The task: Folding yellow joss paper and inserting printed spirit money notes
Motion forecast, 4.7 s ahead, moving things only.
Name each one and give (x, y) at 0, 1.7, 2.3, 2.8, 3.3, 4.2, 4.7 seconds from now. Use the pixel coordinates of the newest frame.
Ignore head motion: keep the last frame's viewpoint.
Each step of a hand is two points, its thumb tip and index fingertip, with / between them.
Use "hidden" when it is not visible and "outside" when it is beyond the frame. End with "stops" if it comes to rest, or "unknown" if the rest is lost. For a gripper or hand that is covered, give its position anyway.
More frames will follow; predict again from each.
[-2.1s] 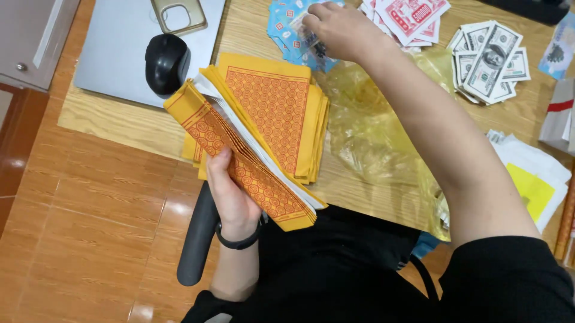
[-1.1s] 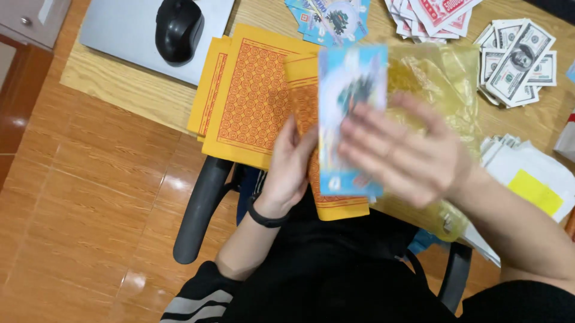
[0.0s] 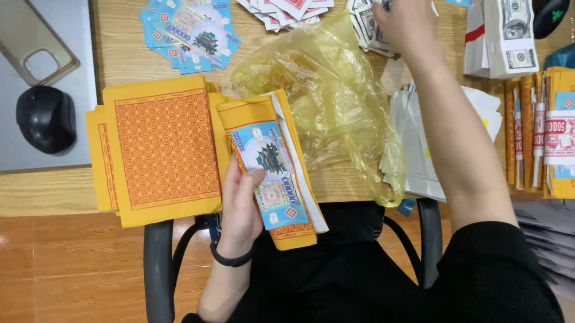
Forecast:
folded yellow joss paper bundle: (271, 169) (266, 163) (254, 160) (254, 139) (291, 152) (334, 170) (311, 162)
blue spirit money note: (270, 175) (255, 168) (243, 162) (251, 144) (287, 143) (333, 169) (316, 157)
imitation hundred-dollar note: (388, 16) (279, 131) (274, 133) (264, 91) (303, 87) (331, 104) (346, 112)
red and white 500000 note: (292, 4) (292, 4) (320, 4) (354, 4) (324, 148) (370, 200) (358, 165)
left hand: (262, 172)/(260, 150) (251, 164)/(253, 134) (243, 159)/(244, 137) (240, 144)/(233, 124) (284, 154)/(266, 121) (323, 158)/(326, 139) (306, 153)/(298, 128)

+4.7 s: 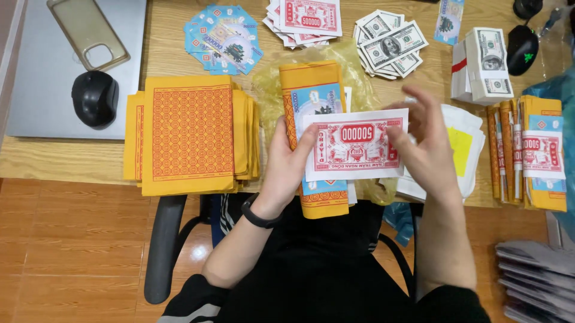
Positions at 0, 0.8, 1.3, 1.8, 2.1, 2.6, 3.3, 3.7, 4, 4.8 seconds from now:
folded yellow joss paper bundle: (316, 139) (329, 143) (347, 148) (313, 163) (208, 152) (233, 156) (241, 159) (250, 161) (281, 178) (301, 195)
blue spirit money note: (321, 135) (330, 149) (349, 153) (313, 169) (199, 156) (226, 158) (233, 157) (242, 162) (274, 175) (292, 194)
red and white 500000 note: (356, 144) (348, 160) (351, 164) (315, 177) (233, 167) (251, 173) (255, 173) (263, 175) (291, 192) (307, 210)
thin yellow rubber band: hidden hidden hidden hidden hidden hidden hidden (354, 139) (317, 166) (319, 181)
left hand: (313, 128)/(307, 112) (327, 146)/(323, 119) (336, 156)/(327, 126) (302, 172)/(292, 140) (200, 156)/(197, 132) (221, 156)/(221, 138) (227, 154)/(230, 137) (234, 157)/(239, 141) (262, 166)/(273, 152) (288, 179)/(301, 167)
right hand: (383, 134)/(399, 93) (388, 142)/(373, 133) (347, 154)/(362, 143) (310, 183)/(322, 167) (340, 153)/(334, 154) (330, 103)/(320, 90) (319, 100)/(321, 97) (356, 139)/(358, 135) (326, 167)/(324, 160) (334, 176)/(331, 190)

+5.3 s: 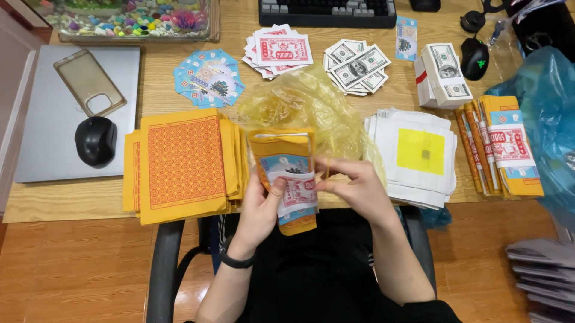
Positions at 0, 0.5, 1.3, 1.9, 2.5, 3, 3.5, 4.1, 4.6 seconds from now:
folded yellow joss paper bundle: (287, 181) (320, 170) (291, 160) (325, 176) (352, 139) (411, 144) (561, 150) (521, 134) (520, 131)
blue spirit money note: (289, 187) (320, 177) hidden hidden (350, 143) (412, 149) (563, 150) (530, 126) (525, 129)
red and white 500000 note: (296, 192) (320, 185) (316, 180) (331, 166) (346, 154) (415, 161) (572, 142) (537, 130) (526, 131)
thin yellow rubber band: (314, 179) (312, 178) (308, 175) (268, 183) (340, 154) (402, 165) (568, 143) hidden hidden
left hand: (280, 177)/(277, 156) (303, 183)/(299, 165) (305, 182)/(303, 188) (244, 178)/(258, 160) (307, 160)/(304, 137) (341, 182)/(340, 160) (336, 202)/(345, 203) (328, 202)/(336, 204) (317, 194)/(325, 192)
right hand: (315, 185)/(312, 156) (321, 175)/(324, 162) (305, 178)/(312, 178) (324, 186)/(328, 171) (353, 152)/(345, 162) (425, 162)/(422, 158) (556, 144)/(560, 137) (507, 141)/(542, 114) (439, 141)/(442, 121)

